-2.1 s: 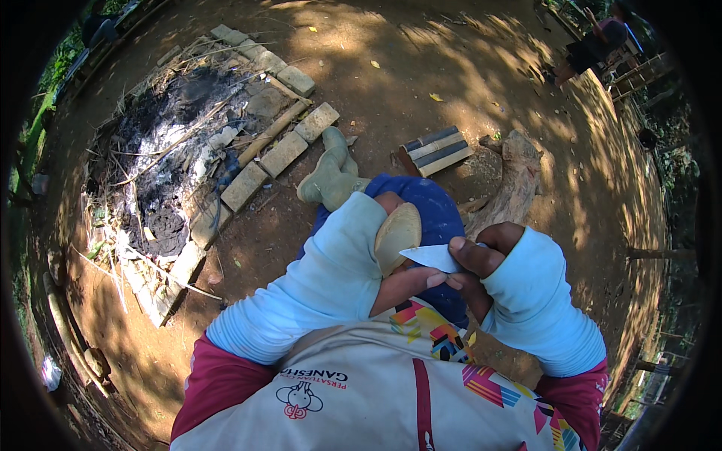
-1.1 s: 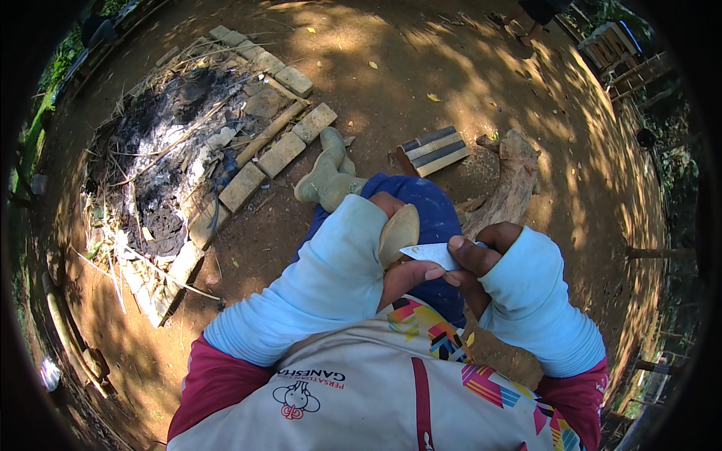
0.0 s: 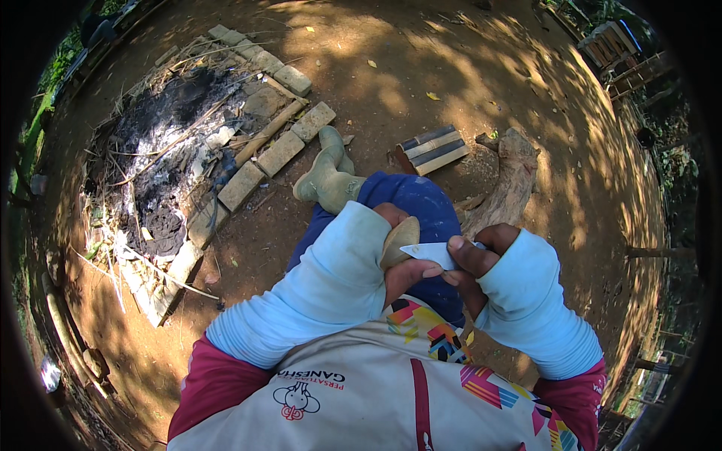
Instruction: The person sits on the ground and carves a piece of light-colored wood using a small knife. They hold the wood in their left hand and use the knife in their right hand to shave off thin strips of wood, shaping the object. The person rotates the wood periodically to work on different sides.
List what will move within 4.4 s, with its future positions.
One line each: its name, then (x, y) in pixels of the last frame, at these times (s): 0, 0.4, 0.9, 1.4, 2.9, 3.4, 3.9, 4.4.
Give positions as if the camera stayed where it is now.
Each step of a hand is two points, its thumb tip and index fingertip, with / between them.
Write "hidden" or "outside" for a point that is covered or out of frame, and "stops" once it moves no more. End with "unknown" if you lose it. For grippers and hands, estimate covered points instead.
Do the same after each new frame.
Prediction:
small carving knife: (438, 255) (435, 258) (433, 255) (430, 250) (429, 253) (428, 253) (426, 244) (424, 247)
left hand: (427, 276)/(399, 219) (428, 281)/(397, 226) (425, 276)/(398, 225) (420, 273)/(393, 224) (413, 274)/(396, 224) (420, 272)/(399, 221) (421, 261)/(395, 229) (420, 265)/(397, 223)
right hand: (450, 274)/(450, 240) (451, 277)/(448, 241) (446, 272)/(444, 243) (444, 264)/(441, 238) (442, 266)/(442, 249) (454, 267)/(443, 243) (432, 253)/(468, 254) (438, 260)/(436, 240)

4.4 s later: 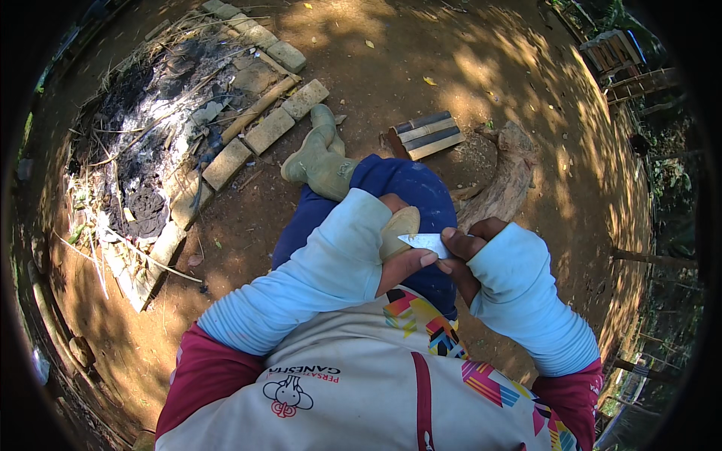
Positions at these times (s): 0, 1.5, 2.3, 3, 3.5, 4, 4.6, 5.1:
small carving knife: (432, 244) (437, 244) (434, 240) (434, 231) (436, 238) (438, 235) (435, 232) (434, 226)
left hand: (425, 262)/(401, 214) (417, 262)/(403, 219) (426, 256)/(408, 222) (424, 245)/(397, 212) (426, 259)/(409, 213) (431, 251)/(414, 220) (429, 248)/(412, 218) (427, 245)/(406, 215)
right hand: (446, 258)/(445, 236) (447, 260)/(448, 236) (449, 255)/(448, 230) (449, 246)/(445, 224) (448, 253)/(450, 228) (456, 251)/(453, 225) (449, 249)/(447, 222) (448, 247)/(447, 219)

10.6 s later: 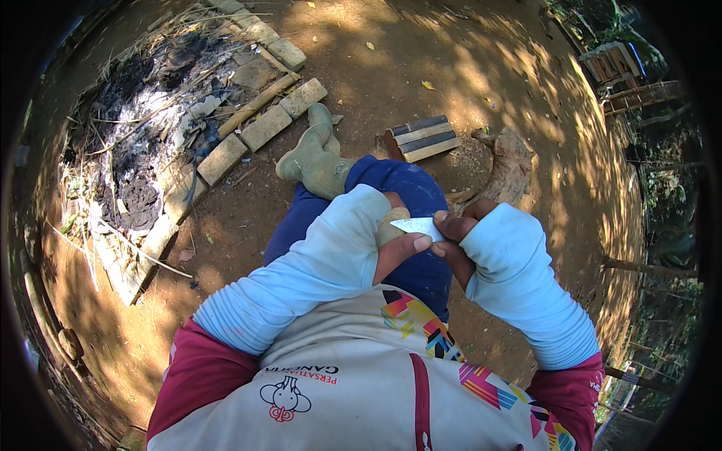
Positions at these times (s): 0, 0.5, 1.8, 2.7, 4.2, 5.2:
carved bamboo scoop: (390, 225) (391, 224) (393, 218) (390, 211) (382, 210) (368, 187)
small carving knife: (424, 228) (424, 215) (426, 225) (424, 214) (415, 209) (443, 163)
left hand: (422, 245)/(394, 215) (422, 242)/(394, 215) (421, 240)/(395, 205) (416, 226)/(387, 200) (406, 222)/(383, 199) (390, 217)/(357, 178)
right hand: (440, 246)/(438, 216) (441, 240)/(438, 210) (443, 242)/(440, 215) (436, 237)/(435, 211) (428, 230)/(428, 203) (399, 181)/(409, 168)

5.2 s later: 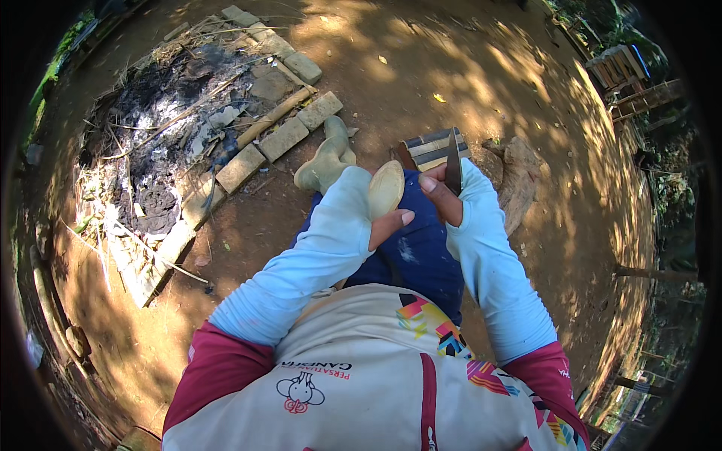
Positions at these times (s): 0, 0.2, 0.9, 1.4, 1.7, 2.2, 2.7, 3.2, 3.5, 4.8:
carved bamboo scoop: (386, 191) (383, 192) (335, 200) (319, 204) (314, 208) (321, 207) (301, 123) (252, 128) (305, 164) (346, 123)
small carving knife: (453, 167) (421, 156) (422, 183) (450, 205) (448, 214) (437, 211) (420, 203) (429, 198) (432, 201) (439, 225)
left hand: (406, 218)/(375, 183) (403, 221)/(380, 187) (360, 191)/(349, 164) (304, 182)/(324, 153) (282, 180)/(318, 155) (306, 198)/(320, 183) (308, 164)/(297, 124) (241, 115)/(248, 103) (267, 147)/(297, 128) (365, 194)/(367, 164)
right hand: (414, 183)/(423, 173) (386, 182)/(400, 168) (418, 207)/(415, 182) (449, 225)/(443, 210) (435, 226)/(441, 227) (422, 226)/(426, 226) (407, 225)/(409, 212) (416, 212)/(413, 200) (406, 222)/(399, 205) (442, 238)/(424, 207)

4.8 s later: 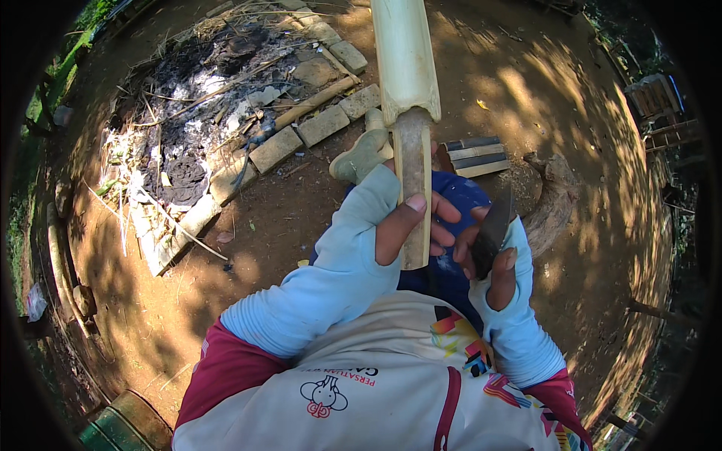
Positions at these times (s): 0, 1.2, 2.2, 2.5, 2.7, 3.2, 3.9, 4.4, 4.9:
carved bamboo scoop: (411, 113) (479, 132) (463, 133) (472, 143) (467, 146) (454, 138) (457, 131) (468, 137) (464, 138)
small carving knife: (492, 235) (470, 222) (469, 215) (471, 218) (471, 213) (468, 203) (455, 232) (461, 227) (464, 215)
left hand: (425, 191)/(426, 160) (463, 234)/(445, 197) (465, 223)/(446, 181) (461, 224)/(436, 184) (463, 218)/(438, 191) (461, 233)/(444, 202) (442, 239)/(433, 171) (452, 229)/(442, 183) (459, 216)/(441, 199)
right hand: (496, 249)/(476, 213) (475, 249)/(490, 217) (478, 244)/(491, 214) (482, 244)/(497, 216) (477, 245)/(493, 212) (472, 235)/(488, 206) (465, 259)/(476, 229) (468, 255)/(481, 223) (472, 246)/(485, 214)

